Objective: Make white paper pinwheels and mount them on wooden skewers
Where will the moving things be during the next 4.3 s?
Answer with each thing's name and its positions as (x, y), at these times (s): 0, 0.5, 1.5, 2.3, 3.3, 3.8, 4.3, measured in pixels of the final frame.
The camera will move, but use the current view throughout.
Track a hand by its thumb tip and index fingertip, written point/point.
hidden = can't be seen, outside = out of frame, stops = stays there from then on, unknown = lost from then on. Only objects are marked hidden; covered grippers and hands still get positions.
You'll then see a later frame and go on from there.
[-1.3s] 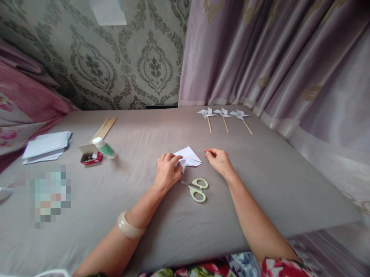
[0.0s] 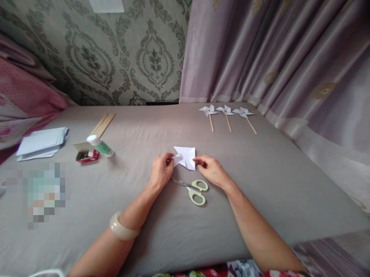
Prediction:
left hand: (172, 160)/(175, 156) (171, 160)/(175, 156) (182, 167)/(183, 166) (183, 167)/(186, 168) stops
right hand: (200, 166)/(192, 162) (195, 165)/(190, 165) (190, 168)/(189, 169) (188, 172)/(188, 174) (190, 166)/(187, 168) (191, 164)/(189, 162) (190, 164)/(189, 162)

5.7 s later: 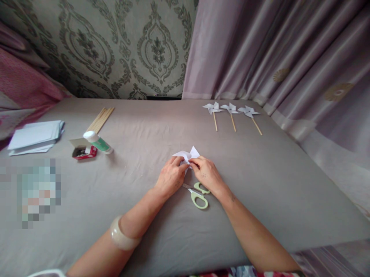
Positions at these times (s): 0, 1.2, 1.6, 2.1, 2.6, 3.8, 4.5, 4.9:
left hand: (184, 169)/(190, 167) (186, 171)/(188, 170) (185, 172)/(188, 170) (186, 171)/(188, 169) (185, 169)/(188, 169) (176, 165)/(178, 159) (176, 164)/(179, 159) (177, 166)/(182, 160)
right hand: (191, 164)/(187, 162) (194, 163)/(189, 165) (200, 160)/(192, 157) (194, 164)/(187, 162) (208, 157)/(202, 153) (205, 159)/(201, 156) (187, 170)/(189, 170) (189, 167)/(190, 170)

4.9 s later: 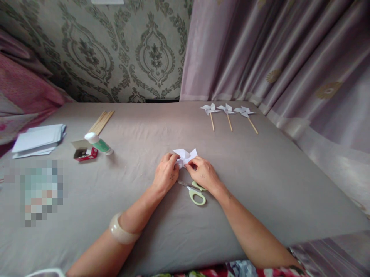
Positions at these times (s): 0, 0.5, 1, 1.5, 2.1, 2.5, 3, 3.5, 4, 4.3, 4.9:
left hand: (175, 165)/(180, 159) (177, 165)/(186, 162) (177, 165)/(185, 163) (178, 166)/(185, 165) (183, 169)/(184, 168) (189, 170)/(186, 170) (190, 172)/(185, 169) (190, 169)/(185, 169) (187, 167)/(185, 168) (185, 167)/(185, 167) (182, 169)/(186, 166)
right hand: (187, 165)/(188, 169) (187, 165)/(189, 167) (188, 165)/(189, 167) (191, 162)/(187, 162) (190, 164)/(185, 164) (191, 163)/(187, 165) (202, 163)/(195, 157) (202, 166)/(195, 163) (205, 165)/(196, 165) (200, 165)/(195, 166) (192, 174)/(189, 175)

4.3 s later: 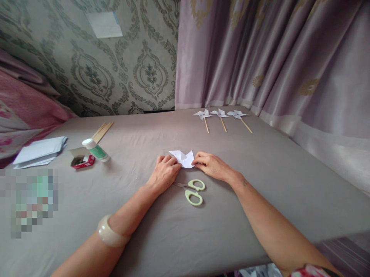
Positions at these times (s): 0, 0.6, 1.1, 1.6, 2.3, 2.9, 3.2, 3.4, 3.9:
right hand: (196, 165)/(190, 167) (187, 174)/(185, 176) (187, 173)/(186, 176) (189, 168)/(186, 168) (190, 167)/(190, 164) stops

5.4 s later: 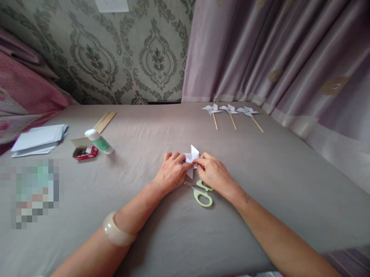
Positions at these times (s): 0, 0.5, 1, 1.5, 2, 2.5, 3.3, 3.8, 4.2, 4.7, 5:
left hand: (187, 167)/(193, 167) (186, 167)/(191, 168) (180, 159)/(184, 159) (176, 156)/(180, 156) (175, 156)/(180, 155) (175, 156)/(180, 156) (179, 157)/(180, 155) (176, 158)/(179, 157) (176, 159)/(177, 162) (170, 157)/(172, 158) (149, 163)/(150, 163)
right hand: (200, 165)/(192, 163) (198, 166)/(192, 167) (198, 166)/(193, 171) (199, 165)/(191, 163) (201, 163)/(192, 162) (198, 163)/(191, 164) (204, 167)/(199, 164) (204, 159)/(200, 158) (208, 155)/(204, 147) (200, 158)/(197, 158) (184, 176)/(186, 181)

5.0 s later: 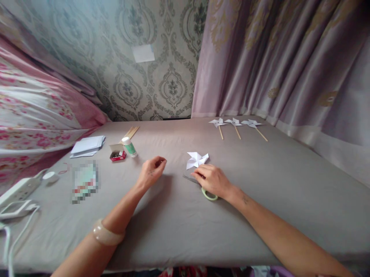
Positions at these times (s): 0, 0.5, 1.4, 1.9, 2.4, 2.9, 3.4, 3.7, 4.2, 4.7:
metal thumbtack: hidden hidden hidden hidden hidden hidden hidden (108, 148) (101, 140) (152, 143)
left hand: (166, 161)/(166, 163) (110, 147)/(113, 151) (113, 155)/(117, 154) (116, 156)/(120, 158) (118, 157)/(120, 156) (116, 156)/(120, 155) (115, 154)/(119, 155) (109, 150)/(111, 147) (107, 144)/(106, 141) (154, 146)/(152, 143)
right hand: (193, 173)/(195, 178) (188, 185)/(189, 189) (187, 185)/(188, 189) (188, 185)/(188, 189) (188, 184)/(188, 189) (188, 184)/(187, 188) (188, 184)/(188, 188) stops

